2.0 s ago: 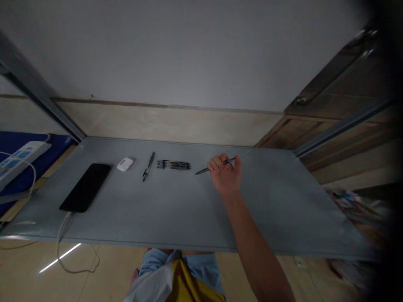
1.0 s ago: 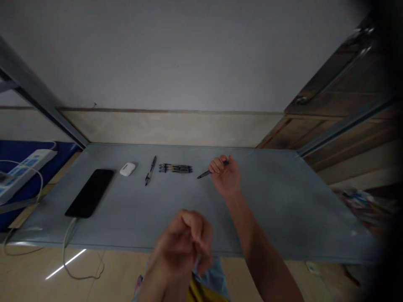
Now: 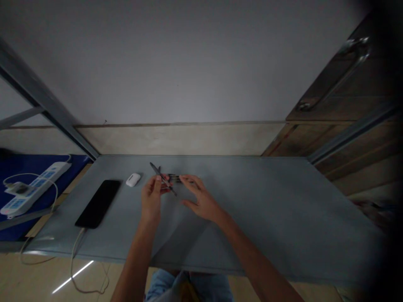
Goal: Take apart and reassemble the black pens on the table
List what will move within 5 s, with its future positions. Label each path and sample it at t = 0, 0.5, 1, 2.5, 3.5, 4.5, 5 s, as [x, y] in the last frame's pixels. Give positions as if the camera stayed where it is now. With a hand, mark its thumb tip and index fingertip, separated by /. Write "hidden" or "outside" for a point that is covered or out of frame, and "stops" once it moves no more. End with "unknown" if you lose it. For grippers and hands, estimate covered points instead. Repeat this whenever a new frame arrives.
black pen: [163, 179] [147, 174] [151, 178] [150, 182] stops
black pen: [178, 182] [178, 182] [178, 182] [184, 184] stops
left hand: [160, 176]/[164, 176] [148, 175]/[148, 177] [150, 177]/[150, 175] [186, 188]/[186, 184] stops
right hand: [182, 200]/[179, 178] [192, 187]/[187, 180] [191, 188]/[185, 181] [192, 188]/[189, 188] [193, 184]/[191, 191] [192, 185]/[190, 187] [191, 186]/[189, 183]

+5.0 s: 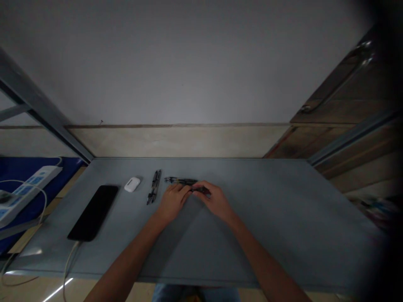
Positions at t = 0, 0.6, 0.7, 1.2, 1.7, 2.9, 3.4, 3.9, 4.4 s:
black pen: [190, 190] [188, 189] [188, 189] [178, 186] stops
black pen grip section: hidden [207, 189] [208, 188] [214, 178] [206, 182] [204, 190] stops
left hand: [191, 193]/[191, 191] [188, 191]/[190, 189] [187, 191]/[189, 190] [180, 185]/[183, 186] [181, 183]/[180, 187] [183, 182]/[180, 194] [183, 182]/[180, 191] [182, 184]/[182, 189] [180, 182]/[180, 191]
right hand: [196, 191]/[193, 188] [200, 190]/[198, 188] [201, 188]/[198, 186] [214, 176]/[211, 175] [207, 182]/[206, 178] [207, 180]/[207, 191] [205, 182]/[203, 187] [205, 181]/[203, 190] [205, 181]/[203, 192]

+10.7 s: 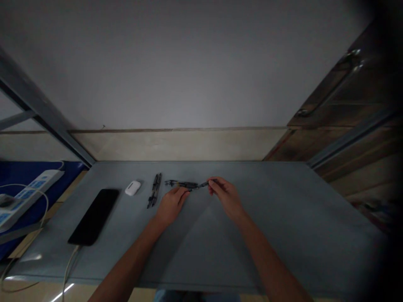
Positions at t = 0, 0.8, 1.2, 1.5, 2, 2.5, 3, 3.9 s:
black pen: [185, 191] [190, 194] [191, 195] [191, 197] [192, 197] [191, 196] [191, 198] [187, 187]
left hand: [189, 193]/[190, 193] [192, 198]/[192, 197] [193, 198]/[192, 200] [195, 201]/[193, 200] [194, 201]/[193, 201] [193, 200]/[192, 199] [194, 201]/[193, 201] [183, 186]/[184, 182]
right hand: [211, 181]/[208, 181] [197, 194]/[194, 193] [198, 193]/[199, 199] [197, 195]/[201, 204] [198, 195]/[201, 202] [197, 195]/[199, 200] [197, 196]/[200, 203] [197, 194]/[192, 193]

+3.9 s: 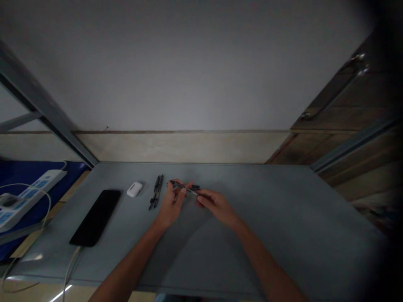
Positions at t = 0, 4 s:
black pen: [188, 190] [225, 190]
right hand: [199, 197]/[194, 195] [244, 176]/[239, 188]

